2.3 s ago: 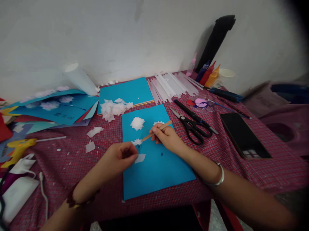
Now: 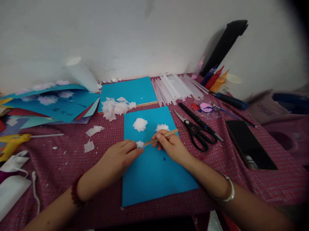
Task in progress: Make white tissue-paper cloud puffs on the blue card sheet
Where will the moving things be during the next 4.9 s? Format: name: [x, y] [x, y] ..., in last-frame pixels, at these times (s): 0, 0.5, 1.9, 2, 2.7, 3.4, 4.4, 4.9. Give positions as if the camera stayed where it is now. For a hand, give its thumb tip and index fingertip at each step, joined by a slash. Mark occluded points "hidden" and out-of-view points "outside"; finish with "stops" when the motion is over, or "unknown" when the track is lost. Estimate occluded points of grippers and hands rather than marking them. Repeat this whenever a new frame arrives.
wooden craft stick: [160, 138] [166, 134] [165, 137] [163, 137] [164, 135] [164, 135] [166, 168] [167, 184]
white tissue square: [89, 147] [89, 147] [89, 147] [89, 147] [89, 147] [89, 147] [90, 144] [102, 152]
left hand: [137, 155]/[142, 154] [142, 145]/[139, 149] [139, 143]/[141, 146] [138, 144]/[141, 146] [135, 152]/[120, 156] [121, 157]/[124, 158] [90, 151]/[93, 151] [104, 152]/[102, 151]
right hand: [157, 134]/[153, 140] [160, 130]/[158, 137] [160, 133]/[157, 139] [158, 135]/[155, 140] [162, 130]/[158, 136] [161, 133]/[158, 138] unknown

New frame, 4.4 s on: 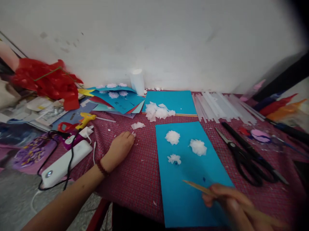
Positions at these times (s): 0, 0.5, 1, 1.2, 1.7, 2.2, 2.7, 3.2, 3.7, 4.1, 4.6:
wooden craft stick: [204, 182] [202, 201] [216, 167] [207, 148] [198, 150] [203, 150] [191, 149] [204, 154] [199, 155] [212, 148] [201, 147]
white tissue square: [133, 134] [148, 143] [178, 152] [177, 150] [182, 154] [185, 153] [176, 152] [176, 152] [178, 150] [178, 149] [175, 148]
left hand: [133, 139]/[134, 141] [151, 144]/[147, 143] [180, 152]/[177, 153] [181, 151]/[179, 149] [182, 158]/[182, 149] [179, 152]/[181, 155] [173, 151]/[172, 155] [173, 152]/[172, 155] [173, 149]/[173, 153] [173, 147]/[171, 150] [172, 144]/[173, 148]

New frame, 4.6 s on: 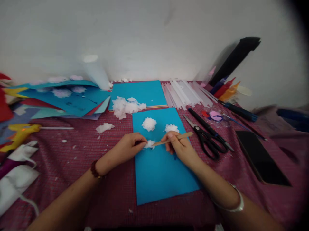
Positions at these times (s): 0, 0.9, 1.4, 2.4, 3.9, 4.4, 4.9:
wooden craft stick: [172, 139] [175, 138] [175, 138] [175, 138] [175, 137] [180, 138] [175, 139]
white tissue square: hidden [108, 127] [104, 129] [128, 153] [155, 150] [154, 147] [153, 146]
left hand: [146, 143]/[148, 146] [104, 128]/[101, 131] [100, 126]/[96, 131] [128, 156]/[127, 155] [155, 148]/[155, 149] [152, 144]/[151, 143] [147, 136]/[144, 140]
right hand: [170, 132]/[165, 142] [170, 133]/[165, 141] [169, 133]/[164, 142] [171, 131]/[166, 141] [170, 131]/[167, 139] [175, 130]/[172, 141] [170, 133]/[168, 142]

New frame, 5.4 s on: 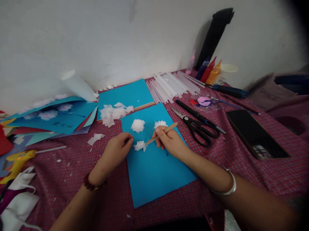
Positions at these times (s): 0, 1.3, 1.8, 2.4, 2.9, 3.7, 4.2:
wooden craft stick: [162, 133] [165, 131] [164, 134] [162, 137] [160, 135] [160, 139] [159, 141]
white tissue square: hidden [98, 137] [88, 137] [120, 138] [129, 149] [142, 148] [139, 148]
left hand: [131, 140]/[132, 144] [93, 138]/[96, 140] [84, 135]/[84, 139] [117, 136]/[116, 137] [127, 147]/[128, 146] [140, 146]/[139, 148] [133, 138]/[135, 141]
right hand: [155, 128]/[154, 138] [159, 126]/[157, 136] [159, 127]/[157, 137] [155, 132]/[156, 143] [154, 130]/[154, 140] [153, 135]/[154, 146] [151, 139]/[152, 148]

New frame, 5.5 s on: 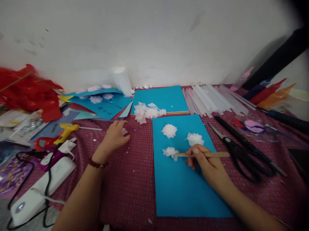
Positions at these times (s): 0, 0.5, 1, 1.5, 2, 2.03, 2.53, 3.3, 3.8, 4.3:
wooden craft stick: [201, 155] [203, 153] [200, 155] [201, 151] [203, 157] [202, 157] [196, 161] [198, 154] [201, 155] [203, 154]
white tissue square: hidden [123, 131] [139, 130] [169, 162] [173, 155] [173, 155] [173, 156] [172, 155] hidden hidden
left hand: [127, 135]/[127, 123] [119, 130]/[116, 132] [138, 130]/[134, 132] [167, 159]/[165, 161] [167, 156]/[166, 155] [167, 156]/[166, 155] [167, 149]/[165, 153] [164, 157]/[163, 158] [127, 127]/[126, 126] unknown
right hand: [193, 148]/[188, 158] [194, 146]/[189, 154] [194, 147]/[189, 158] [195, 144]/[189, 153] [197, 149]/[191, 159] [195, 150]/[190, 160] [187, 156]/[184, 163] [191, 147]/[187, 157] [190, 147]/[187, 158] [194, 147]/[190, 157]

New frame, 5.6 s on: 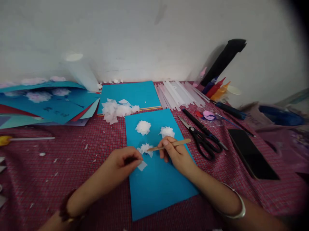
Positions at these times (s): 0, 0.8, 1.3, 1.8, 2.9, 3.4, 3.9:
wooden craft stick: [169, 145] [168, 155] [168, 167] [174, 146] [173, 144] [173, 145] [169, 155]
white tissue square: [142, 166] [146, 155] [147, 153] hidden hidden hidden hidden
white tissue square: hidden hidden hidden hidden hidden [107, 114] [151, 161]
left hand: [140, 160]/[141, 165] [142, 151]/[142, 154] [140, 148]/[142, 152] [131, 142]/[131, 145] [99, 118]/[98, 120] [107, 115]/[104, 117] [154, 154]/[149, 157]
right hand: [163, 140]/[160, 149] [158, 153]/[156, 160] [155, 161]/[155, 169] [167, 139]/[164, 149] [167, 138]/[163, 148] [167, 139]/[164, 149] [160, 161]/[165, 158]

